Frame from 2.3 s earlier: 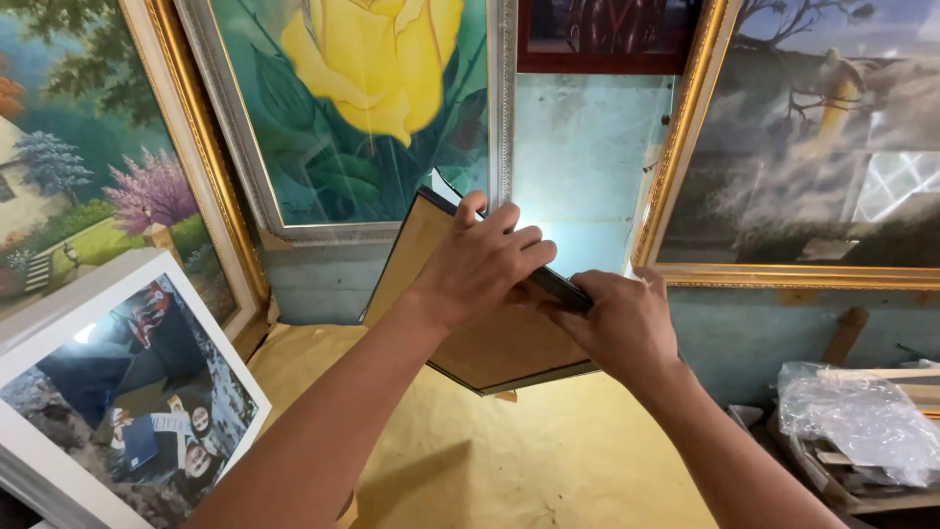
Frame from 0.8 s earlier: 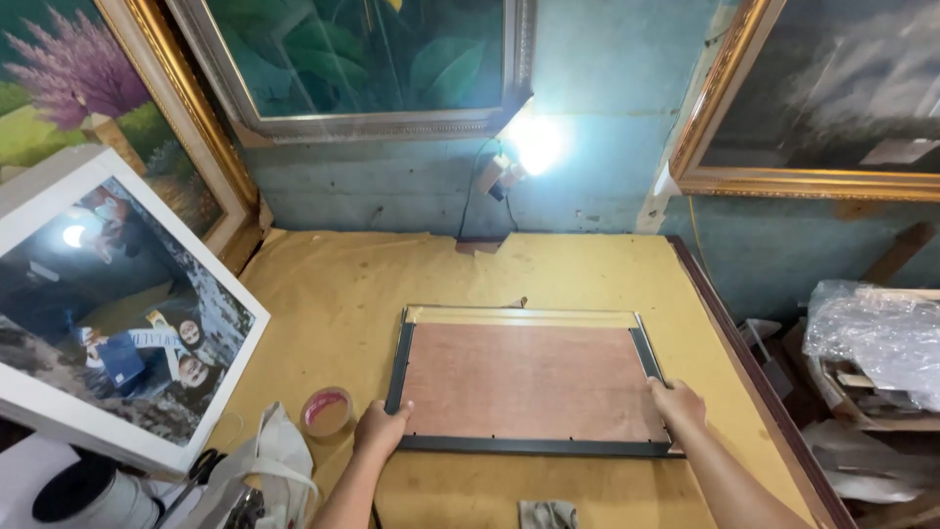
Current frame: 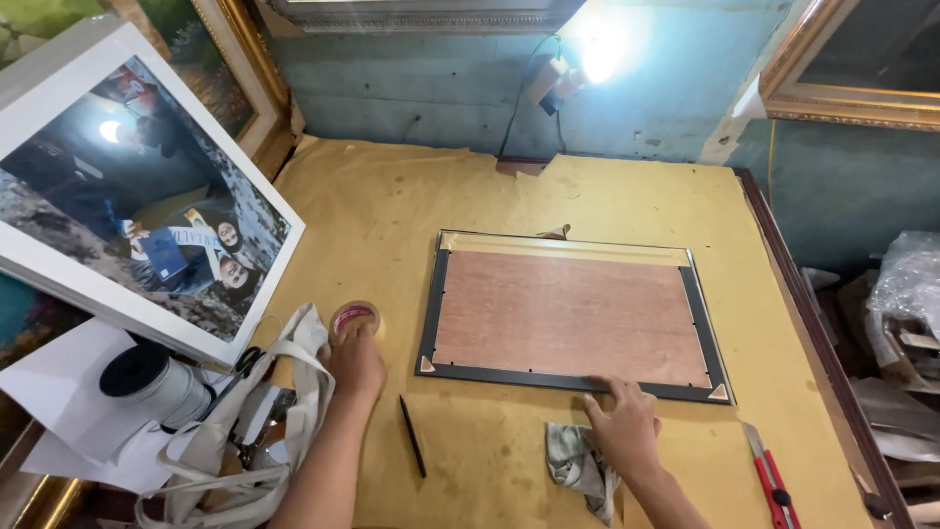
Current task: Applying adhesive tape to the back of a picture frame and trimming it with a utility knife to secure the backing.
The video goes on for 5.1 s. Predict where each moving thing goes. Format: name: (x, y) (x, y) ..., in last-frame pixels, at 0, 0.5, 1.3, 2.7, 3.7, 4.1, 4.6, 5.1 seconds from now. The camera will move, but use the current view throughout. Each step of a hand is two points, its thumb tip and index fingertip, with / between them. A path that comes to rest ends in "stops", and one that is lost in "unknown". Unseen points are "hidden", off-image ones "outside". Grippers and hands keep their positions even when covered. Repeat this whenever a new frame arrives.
roll of tan adhesive tape: (354, 322) (502, 378) (563, 409) hidden hidden hidden hidden hidden
left hand: (367, 352)/(373, 326) (500, 380)/(504, 362) (571, 456)/(558, 388) (572, 380)/(561, 368) (572, 382)/(560, 370) (562, 383)/(555, 372) (553, 383)/(548, 372) (551, 375)/(548, 372)
right hand: (584, 398)/(587, 381) (512, 400)/(519, 353) (569, 409)/(580, 386) (736, 390)/(733, 399) (739, 389)/(738, 392) (738, 397)/(738, 390) stops

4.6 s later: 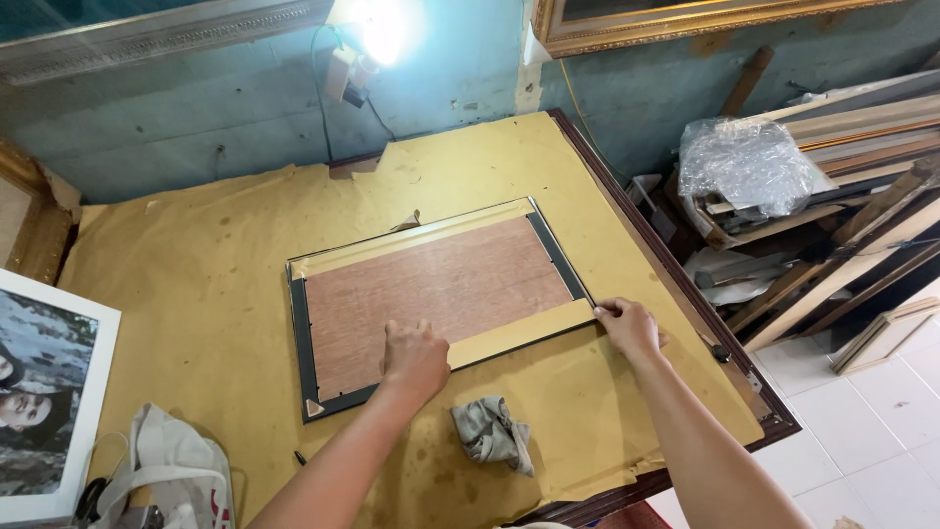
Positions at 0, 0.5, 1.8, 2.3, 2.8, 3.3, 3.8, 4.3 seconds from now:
crumpled grey cloth: (491, 433) (491, 433) (491, 433) (491, 433) (491, 433) (488, 388) (491, 351) (583, 314)
right hand: (595, 314)/(595, 306) (595, 314)/(596, 308) (595, 314)/(596, 310) (596, 314)/(597, 309) (582, 313)/(594, 305) (491, 394)/(481, 395) (478, 389)/(483, 347) (592, 349)/(578, 315)

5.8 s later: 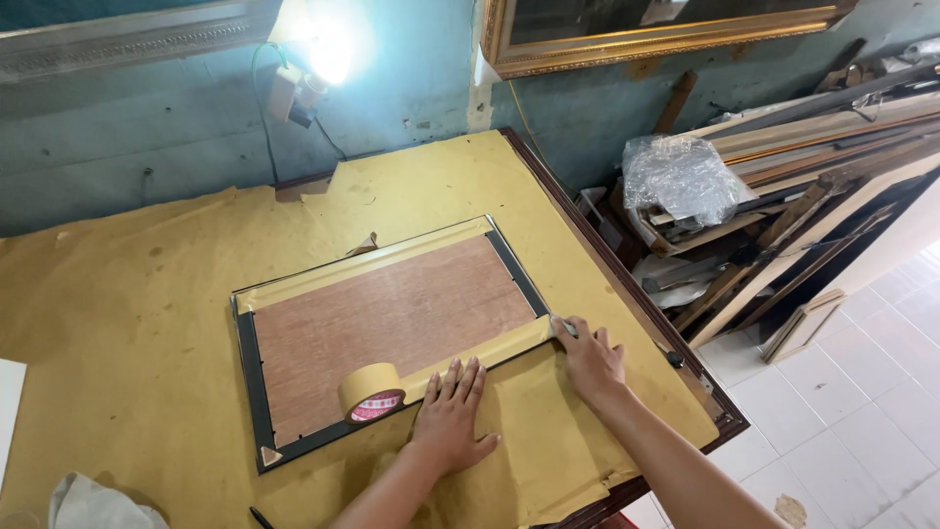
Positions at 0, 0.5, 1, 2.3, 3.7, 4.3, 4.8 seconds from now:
roll of tan adhesive tape: (372, 392) (372, 392) (372, 392) (372, 392) (187, 488) (209, 479) hidden
crumpled grey cloth: (562, 329) (518, 342) (515, 343) (489, 350) (459, 364) (457, 364) (317, 430)
left hand: (499, 437)/(481, 367) (503, 432)/(481, 365) (504, 432)/(481, 365) (470, 428)/(452, 383) (220, 476)/(192, 473) (228, 474)/(208, 458) (227, 462)/(243, 403)
right hand: (576, 352)/(552, 323) (531, 369)/(510, 337) (531, 369)/(509, 334) (502, 375)/(480, 342) (468, 395)/(443, 362) (464, 398)/(440, 362) (325, 477)/(287, 436)

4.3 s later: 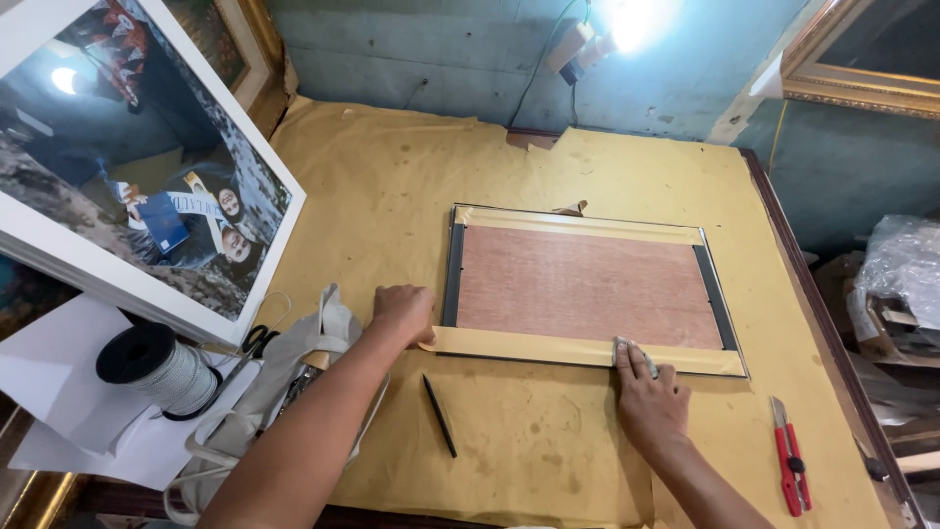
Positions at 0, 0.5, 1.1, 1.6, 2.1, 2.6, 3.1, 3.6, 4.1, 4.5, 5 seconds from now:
roll of tan adhesive tape: (411, 341) hidden hidden hidden (381, 323) (384, 323) (383, 323) (383, 325) (381, 327) (388, 321) (400, 329)
crumpled grey cloth: (629, 354) (490, 348) (633, 352) (528, 354) (457, 336) (454, 337) (443, 344) (441, 345) (488, 358) (458, 341) (672, 360)
left hand: (431, 345)/(421, 324) (429, 335)/(450, 297) (429, 339)/(443, 304) (424, 339)/(449, 300) (434, 337)/(437, 308) (434, 322)/(437, 309) (431, 320)/(433, 311) (432, 320)/(435, 315) (436, 329)/(435, 311) stops
right hand: (634, 386)/(621, 344) (495, 387)/(480, 339) (638, 381)/(634, 348) (531, 371)/(523, 344) (466, 361)/(458, 345) (463, 358)/(449, 341) (459, 370)/(441, 349) (456, 372)/(441, 353) (498, 377)/(487, 357) (462, 365)/(454, 341) (688, 392)/(673, 357)

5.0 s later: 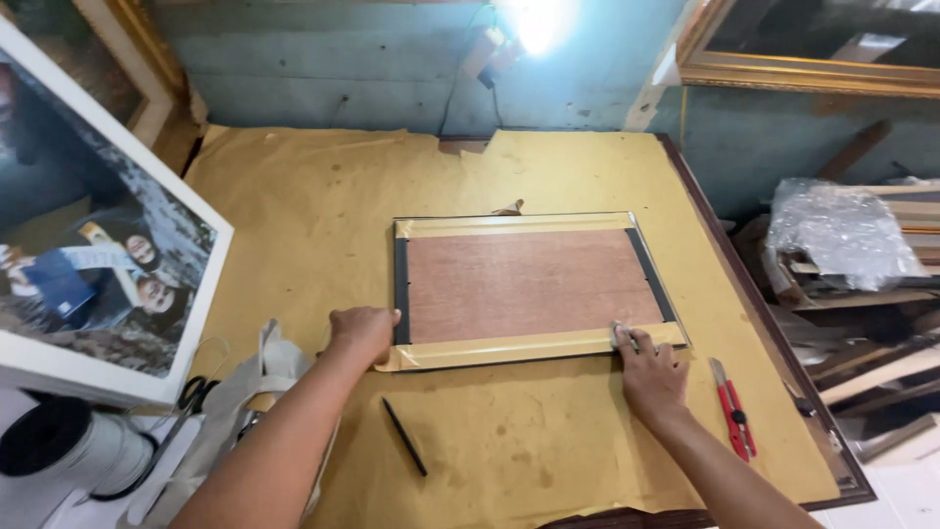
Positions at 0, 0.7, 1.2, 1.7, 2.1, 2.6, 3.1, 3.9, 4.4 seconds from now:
roll of tan adhesive tape: (351, 351) (372, 359) (335, 346) (368, 357) (367, 358) (363, 360) (367, 355) (372, 357) (376, 356)
crumpled grey cloth: (620, 336) (507, 347) (456, 349) (659, 327) (665, 362) stops
red utility knife: (733, 410) (733, 410) (733, 410) (733, 410) (725, 390) (714, 364) (442, 383) (395, 394) (396, 391)
left hand: (386, 344)/(387, 326) (376, 356)/(401, 313) (384, 336)/(384, 325) (386, 360)/(395, 329) (397, 365)/(404, 324) (392, 362)/(403, 322) (382, 364)/(391, 330) (380, 362)/(381, 326) (380, 360)/(381, 320)
right hand: (638, 364)/(620, 334) (520, 375)/(503, 338) (463, 385)/(452, 344) (667, 362)/(666, 324) (712, 377)/(724, 360) (694, 355)/(691, 371) (419, 381)/(430, 387) (365, 403)/(389, 414) (375, 395)/(395, 407)

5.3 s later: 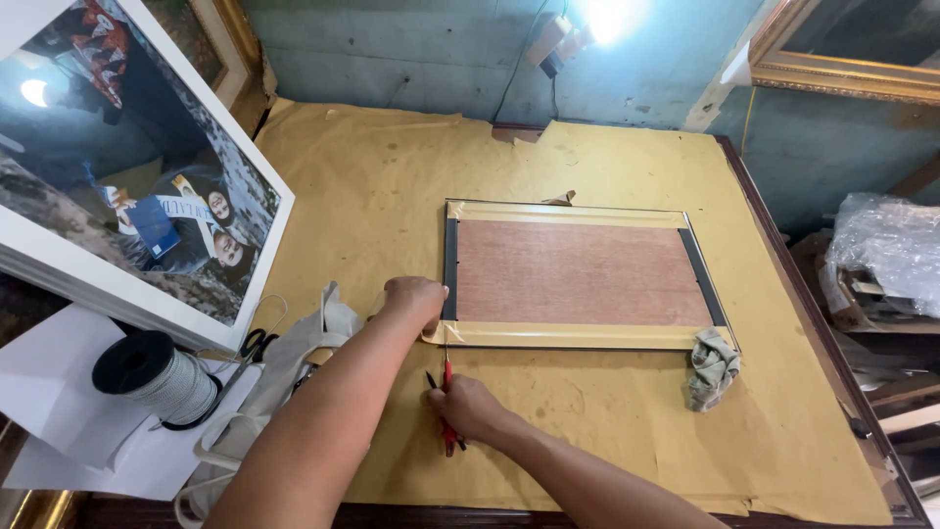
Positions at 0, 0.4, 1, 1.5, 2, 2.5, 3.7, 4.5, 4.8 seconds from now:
roll of tan adhesive tape: (426, 332) (422, 332) (494, 361) hidden hidden hidden (617, 392) stops
crumpled grey cloth: (711, 369) (711, 369) (711, 369) (711, 369) (710, 352) hidden (713, 416) (695, 423) (657, 368)
red utility knife: (446, 400) (563, 360) (617, 359) (862, 354) (840, 355) (824, 355) (794, 373) stops
left hand: (423, 334)/(440, 298) (433, 329)/(431, 278) (526, 363)/(510, 326) (723, 395)/(732, 362) (756, 378)/(758, 332) (777, 393)/(784, 388) (501, 353)/(457, 320) (475, 369)/(460, 339) (473, 371)/(456, 345)
right hand: (431, 396)/(442, 426) (548, 348)/(552, 349) (600, 350)/(600, 352) (848, 362)/(841, 353) (844, 366)/(839, 361) (832, 359)/(832, 377) (708, 346)/(715, 338) (702, 391)/(693, 365) (664, 336)/(667, 324)

